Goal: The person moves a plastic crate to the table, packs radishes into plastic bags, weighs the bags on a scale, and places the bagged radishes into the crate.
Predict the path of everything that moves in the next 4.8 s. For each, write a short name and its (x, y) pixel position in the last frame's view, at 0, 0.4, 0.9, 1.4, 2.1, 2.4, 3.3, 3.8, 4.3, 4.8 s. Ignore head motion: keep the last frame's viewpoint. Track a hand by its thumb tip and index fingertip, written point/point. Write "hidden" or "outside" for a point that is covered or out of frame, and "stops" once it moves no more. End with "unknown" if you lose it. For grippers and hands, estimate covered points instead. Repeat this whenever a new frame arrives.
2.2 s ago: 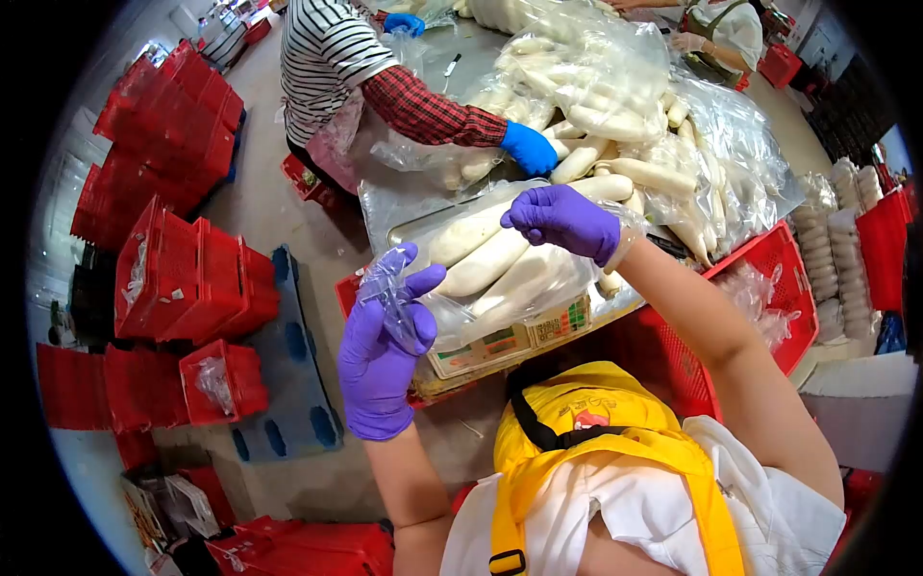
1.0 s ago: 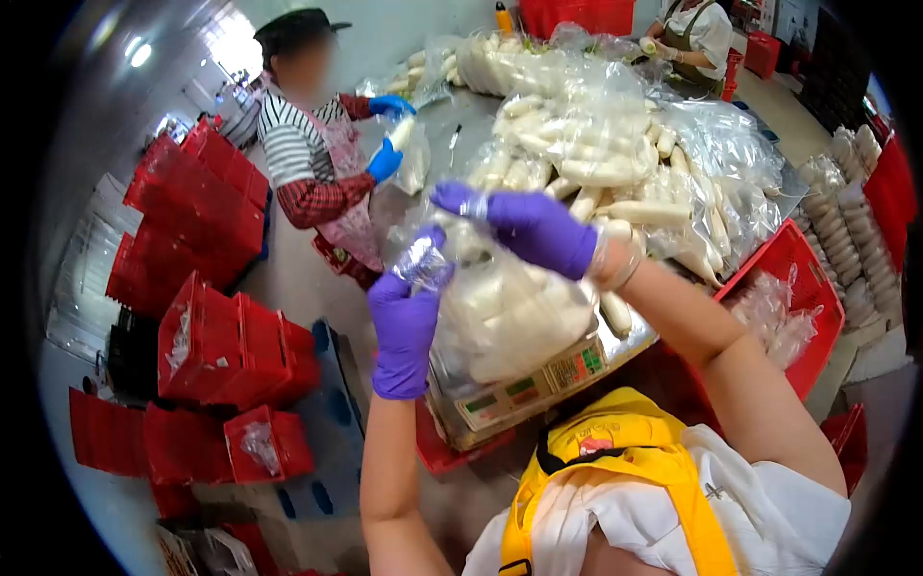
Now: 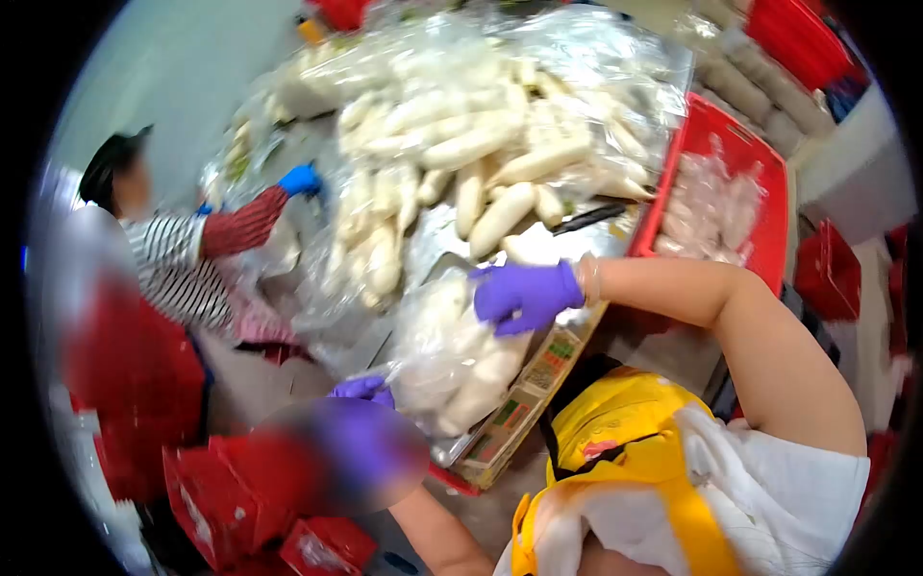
clear plastic bag of white radishes: (454, 353) (475, 362) (620, 337) (768, 214) (703, 221) stops
clear plastic bag of white radishes: (447, 122) (447, 122) (447, 122) (447, 122) (447, 122) (427, 129) (466, 361) (464, 371) (452, 396) (459, 424)
left hand: (343, 398)/(341, 410) (377, 368)/(363, 336) (528, 246)/(534, 193) (727, 217)/(705, 164) (467, 245)/(436, 230) (399, 162)/(346, 143) (464, 472)/(451, 465) (416, 433)/(317, 468) (303, 441)/(311, 419) (397, 519)/(343, 476)
right hand: (499, 341)/(506, 325) (415, 347)/(394, 336) (624, 346)/(606, 317) (755, 201)/(739, 195) (522, 71)/(537, 25) (378, 78)/(378, 86) (467, 257)/(439, 273) (518, 278)/(485, 264) (459, 282)/(441, 282) (511, 458)/(440, 452)

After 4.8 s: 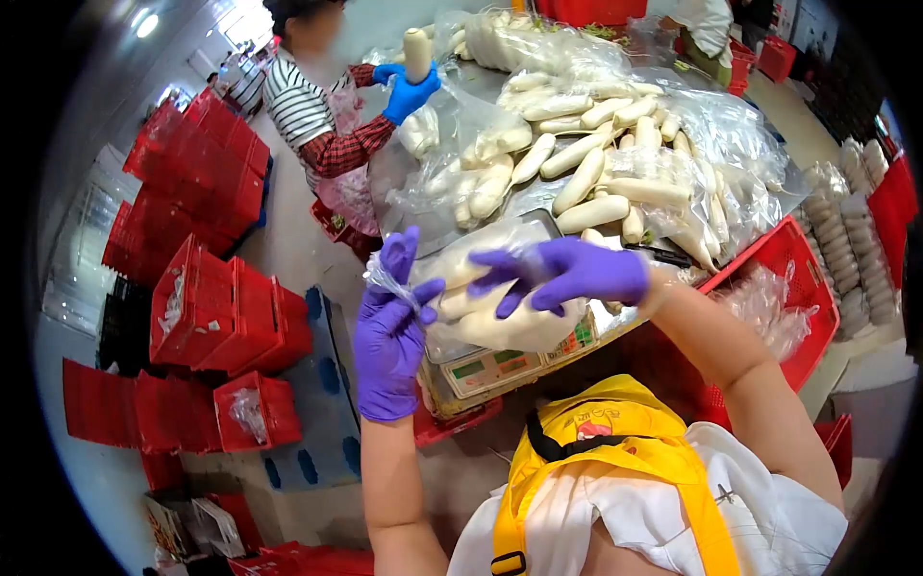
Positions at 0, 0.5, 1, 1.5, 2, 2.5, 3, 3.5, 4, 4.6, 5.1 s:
clear plastic bag of white radishes: (490, 295) (487, 290) (497, 277) (537, 293) (503, 274) (499, 289) (496, 291) (497, 291) (659, 300) (819, 300) (771, 300)
left hand: (410, 301)/(400, 243) (423, 295)/(435, 265) (425, 220)/(435, 195) (500, 216)/(510, 200) (463, 235)/(457, 215) (435, 256)/(438, 249) (455, 233)/(455, 205) (453, 251)/(451, 232) (752, 214)/(754, 180) (746, 342)/(746, 309) (749, 351)/(741, 329)
right hand: (530, 299)/(483, 266) (485, 268)/(473, 246) (484, 251)/(475, 222) (453, 230)/(434, 183) (470, 240)/(473, 241) (556, 278)/(557, 271) (516, 282)/(497, 257) (521, 269)/(520, 271) (625, 273)/(629, 232) (819, 290)/(816, 293) (784, 289)/(781, 297)

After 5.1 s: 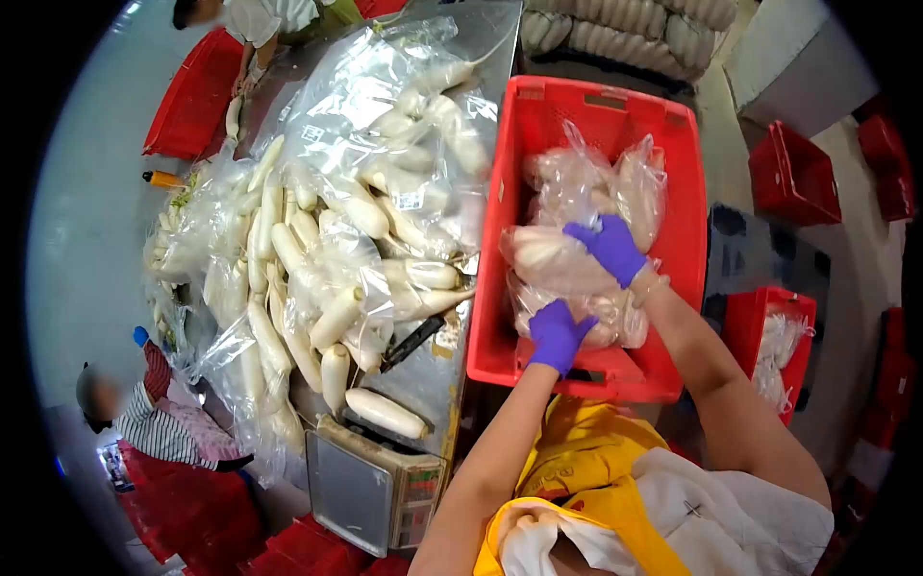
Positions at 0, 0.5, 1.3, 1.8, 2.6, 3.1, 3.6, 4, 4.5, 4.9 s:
clear plastic bag of white radishes: (252, 367) (252, 367) (252, 367) (254, 375) (232, 450) (325, 514) (327, 517) (318, 536) (324, 527) (318, 513)
left hand: (592, 323)/(563, 303) (575, 314)/(574, 313) (370, 468)/(357, 441) (255, 448)/(226, 438) (197, 526)/(186, 516) outside outside outside outside outside
right hand: (569, 225)/(577, 230) (572, 225)/(581, 231) (394, 378)/(382, 350) (200, 393)/(181, 364) (113, 403)/(124, 415) (252, 512)/(268, 511) (313, 553)/(318, 545) (243, 568)/(244, 561) (306, 566)/(302, 553) (336, 569)/(327, 564)

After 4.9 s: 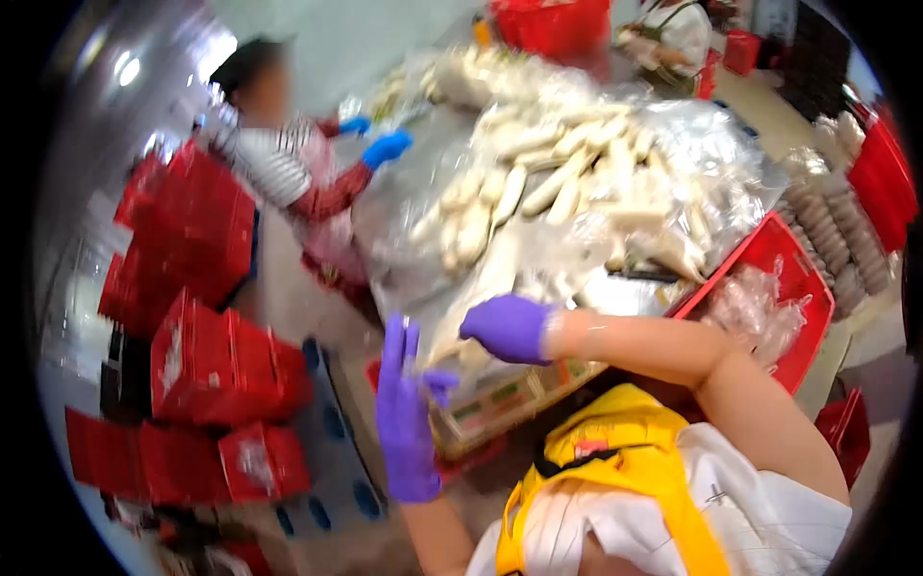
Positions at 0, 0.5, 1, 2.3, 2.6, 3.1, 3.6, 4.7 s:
clear plastic bag of white radishes: (483, 295) (496, 316) (468, 339) (482, 316) (482, 316) (482, 316) (484, 313) (472, 318)
left hand: (409, 378)/(397, 330) (406, 372)/(393, 331) (369, 381)/(359, 339) unknown
right hand: (483, 339)/(467, 329) (494, 343)/(467, 328) (478, 350)/(449, 339) unknown

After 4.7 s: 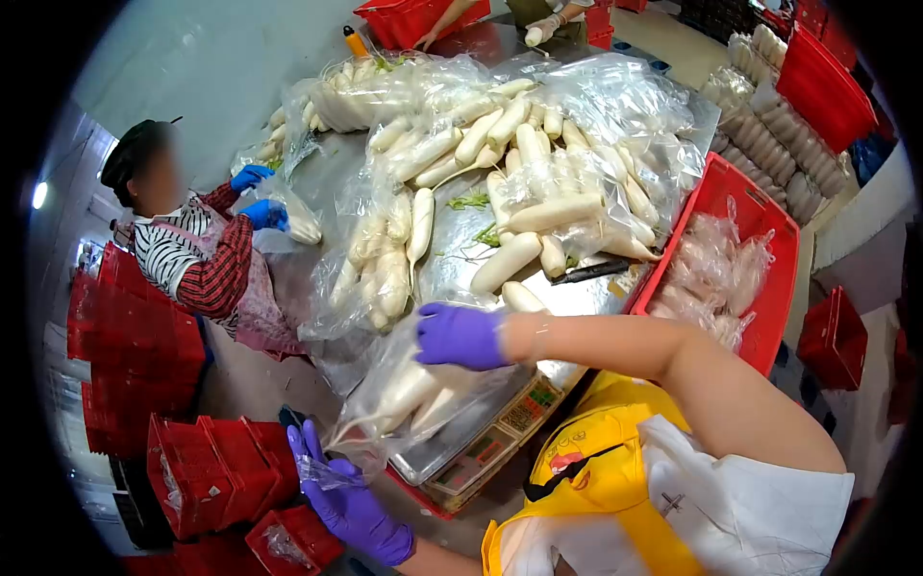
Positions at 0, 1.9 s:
clear plastic bag of white radishes: (418, 392) (441, 337)
left hand: (306, 481)/(297, 434) (325, 425)/(327, 408)
right hand: (443, 362)/(426, 357) (514, 146)/(535, 129)

